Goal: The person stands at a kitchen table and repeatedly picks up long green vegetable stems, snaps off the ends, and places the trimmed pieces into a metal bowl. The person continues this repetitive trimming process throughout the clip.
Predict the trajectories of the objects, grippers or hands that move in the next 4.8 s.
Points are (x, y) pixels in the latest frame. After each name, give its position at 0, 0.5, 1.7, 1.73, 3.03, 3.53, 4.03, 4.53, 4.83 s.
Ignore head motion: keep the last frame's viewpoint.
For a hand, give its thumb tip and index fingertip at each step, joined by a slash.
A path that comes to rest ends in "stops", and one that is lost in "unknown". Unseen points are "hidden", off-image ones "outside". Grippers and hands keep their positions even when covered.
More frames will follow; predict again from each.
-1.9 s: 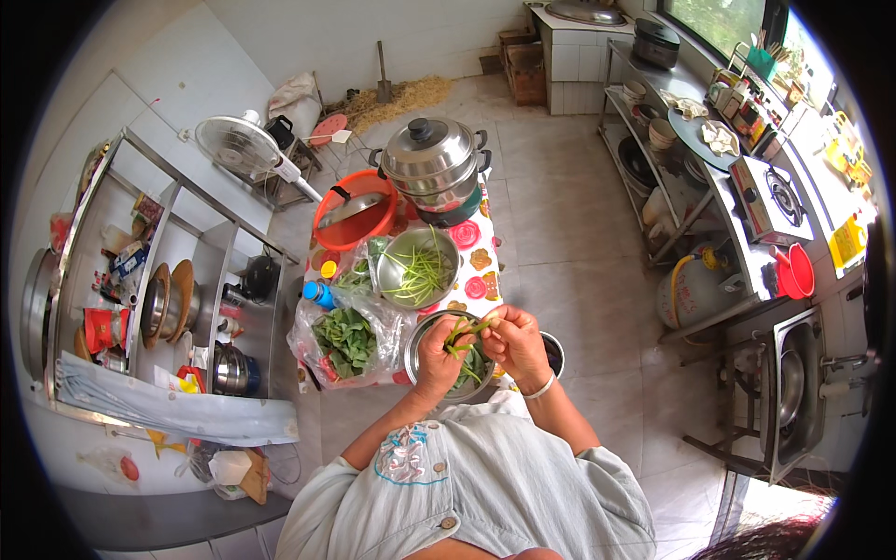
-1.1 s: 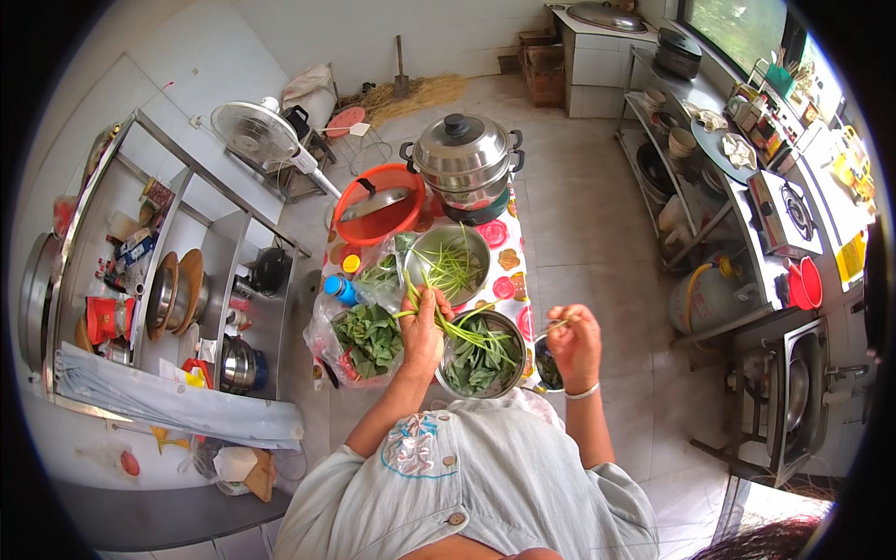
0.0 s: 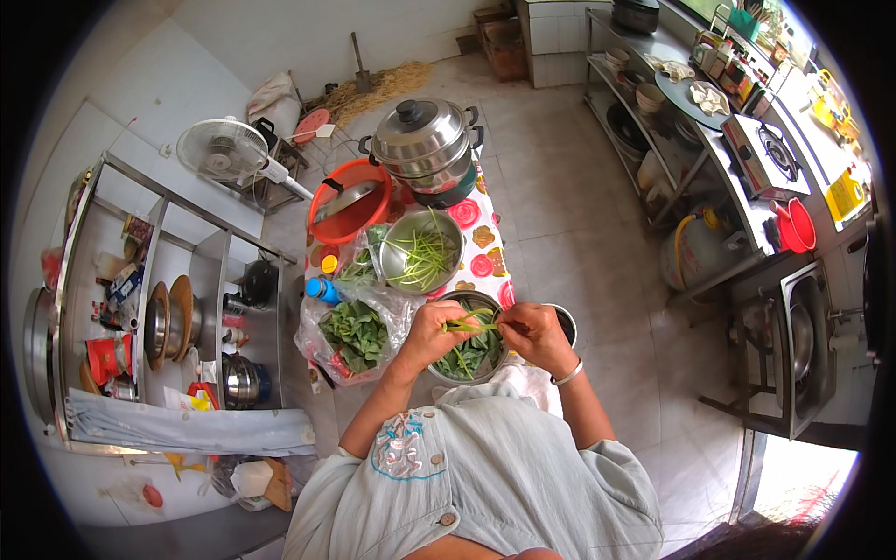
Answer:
bunch of long green vegetable stems: (462, 326) (464, 333) (414, 310) (414, 310) (452, 310) (467, 328) (437, 317) (444, 325) (435, 321)
left hand: (475, 334)/(474, 324) (480, 342)/(478, 329) (408, 284)/(411, 278) (409, 284)/(412, 278) (474, 315)/(475, 311) (471, 331)/(474, 329) (452, 318)/(457, 311) (462, 325)/(466, 323) (457, 323)/(455, 315)
right hand: (504, 325)/(505, 324) (498, 323)/(497, 328) (548, 324)/(551, 323) (550, 325)/(552, 325) (478, 300)/(478, 296) (503, 267)/(502, 268) (523, 274)/(516, 277) (509, 283)/(504, 288) (469, 316)/(465, 313)

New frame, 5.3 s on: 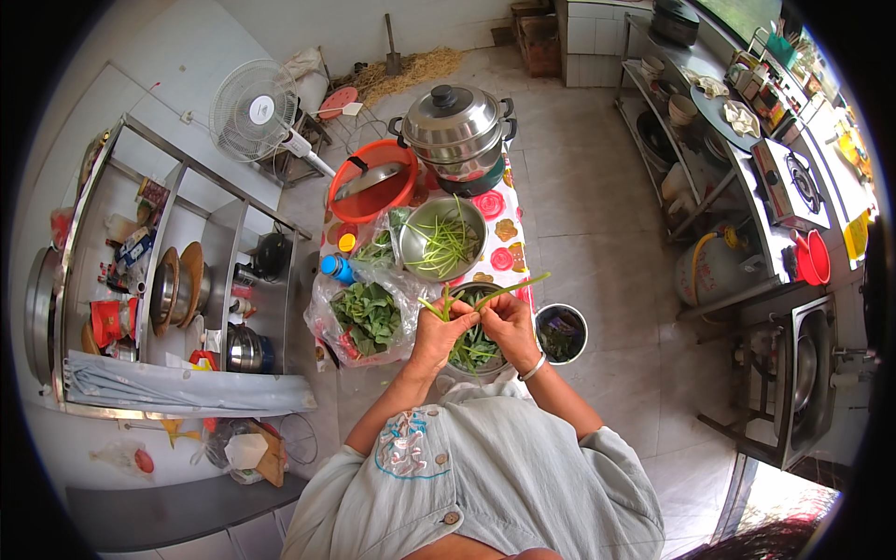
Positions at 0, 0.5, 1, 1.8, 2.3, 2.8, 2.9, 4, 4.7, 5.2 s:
bunch of long green vegetable stems: (448, 307) (451, 315) (430, 301) (442, 303) (452, 310) (415, 309) (395, 310) (427, 315) (364, 316) (401, 309)
short green stem piece: hidden hidden hidden hidden hidden (477, 314) (473, 309) hidden (454, 248) hidden
left hand: (477, 315)/(472, 310) (476, 310)/(471, 309) (451, 295)/(453, 297) (463, 299)/(467, 298) (474, 316)/(478, 310) (437, 308)/(442, 301) (404, 298)/(409, 294) (445, 318)/(447, 313) (382, 312)/(383, 308) (416, 310)/(417, 306)
right hand: (481, 308)/(482, 312) (483, 307)/(487, 311) (516, 300)/(518, 305) (567, 324)/(565, 319) (487, 316)/(486, 306) (507, 294)/(499, 298) (508, 293)/(502, 296) (462, 318)/(457, 311) (456, 242)/(459, 235) (416, 320)/(413, 299)

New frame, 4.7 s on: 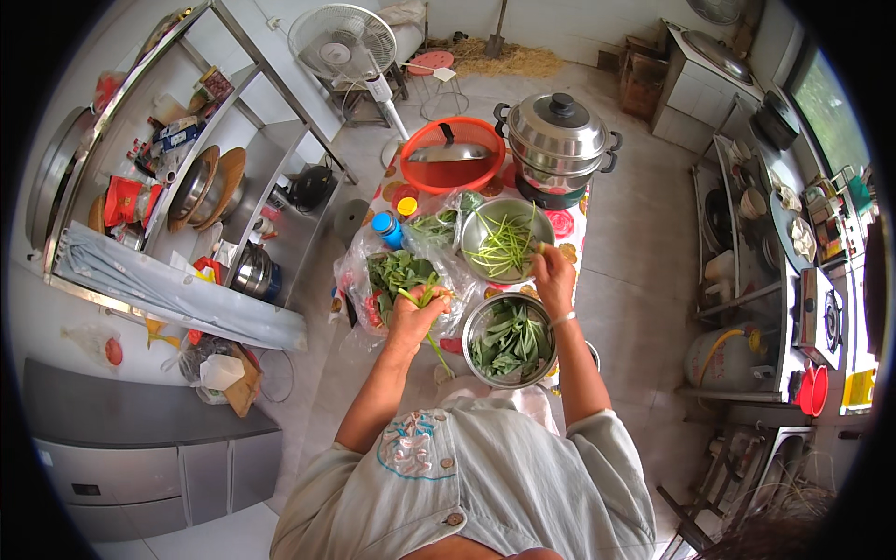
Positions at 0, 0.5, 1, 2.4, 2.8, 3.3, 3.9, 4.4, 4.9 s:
bunch of long green vegetable stems: (424, 298) (465, 304) (492, 308) (511, 316) (531, 324) (540, 340) (530, 325) (502, 310) (531, 327)
left hand: (446, 301)/(447, 296) (481, 310)/(480, 307) (515, 328)/(514, 319) (528, 294)/(527, 292) (552, 334)/(553, 326) (556, 354)/(562, 348) (554, 340)/(552, 331) (517, 292)/(512, 286) (557, 339)/(549, 327)
right hand: (536, 256)/(540, 250) (479, 322)/(482, 299) (528, 319)/(528, 312) (672, 342)/(670, 344) (580, 340)/(579, 335) (587, 365)/(581, 365) (599, 354)/(596, 358) (678, 391)/(676, 390) (625, 367)/(620, 363)

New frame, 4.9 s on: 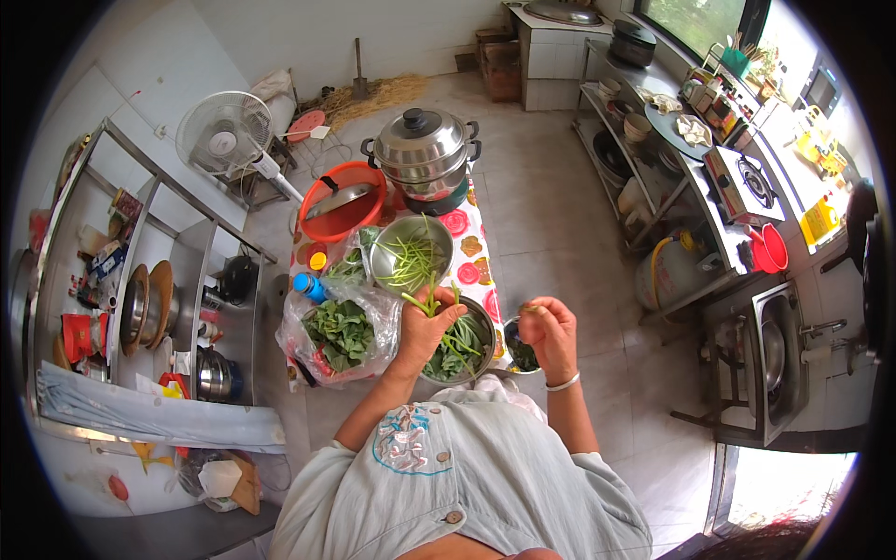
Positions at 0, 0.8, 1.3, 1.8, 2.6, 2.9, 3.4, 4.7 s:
bunch of long green vegetable stems: (435, 308) (450, 320) (402, 313) (373, 310) (393, 314) (403, 300) (392, 310) (405, 308)
left hand: (463, 308)/(452, 302) (482, 325)/(475, 319) (406, 293)/(407, 291) (371, 287)/(370, 287) (411, 303)/(405, 306) (417, 296)/(399, 294) (404, 302)/(393, 309) (417, 297)/(417, 304)
right hand: (538, 307)/(531, 305) (492, 321)/(492, 324) (550, 322)/(550, 329) (559, 336)/(560, 340) (526, 333)/(520, 328) (524, 322)/(524, 320) (470, 302)/(469, 291) (437, 325)/(438, 320)

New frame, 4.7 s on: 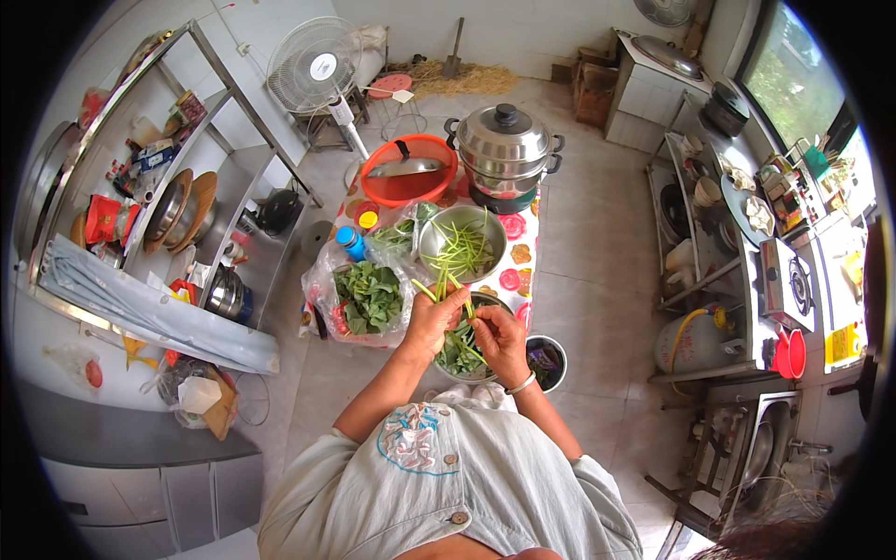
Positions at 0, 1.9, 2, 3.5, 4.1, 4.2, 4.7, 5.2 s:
bunch of long green vegetable stems: (449, 297) (465, 306) (463, 303) (475, 325) (449, 298) (441, 298) (471, 314) (478, 326)
left hand: (466, 290)/(463, 296) (473, 309)/(475, 310) (467, 302)/(470, 304) (481, 328)/(485, 322) (464, 299)/(467, 293) (455, 294)/(458, 288) (483, 316)/(482, 317) (492, 334)/(489, 328)
right hand: (475, 323)/(477, 318) (510, 318)/(510, 327) (517, 320)/(517, 330) (513, 321)/(512, 325) (526, 330)/(527, 333) (545, 329)/(545, 330) (525, 319)/(520, 318) (519, 328)/(517, 333)

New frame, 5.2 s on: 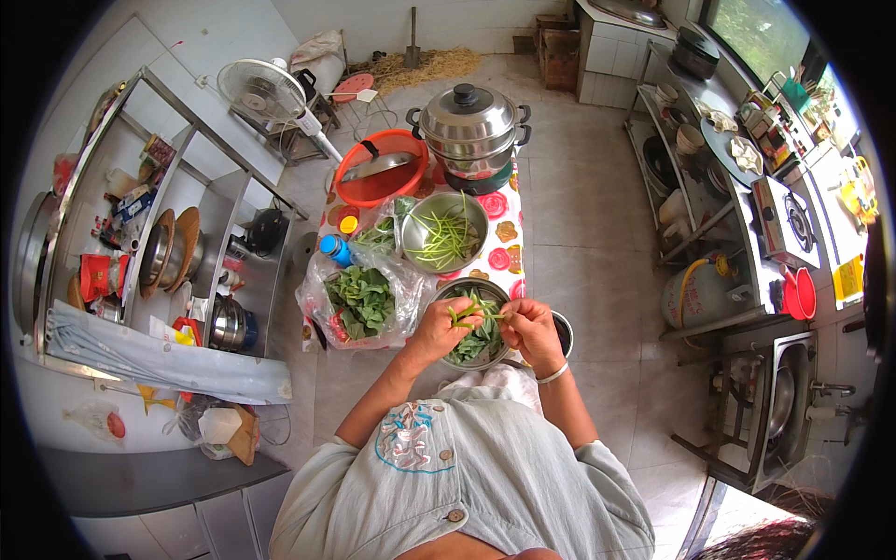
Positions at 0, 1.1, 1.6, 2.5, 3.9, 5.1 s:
bunch of long green vegetable stems: (463, 315) (430, 289) (426, 272) (412, 301) (473, 310) (475, 316)
left hand: (479, 321)/(475, 315) (423, 256)/(424, 263) (422, 236)/(426, 240) (410, 278)/(428, 266) (481, 311)/(478, 299) (484, 316)/(484, 306)
right hand: (505, 310)/(504, 315) (564, 358)/(561, 357) (562, 363)/(558, 361) (562, 328)/(559, 313) (518, 301)/(517, 299) (511, 311)/(508, 317)

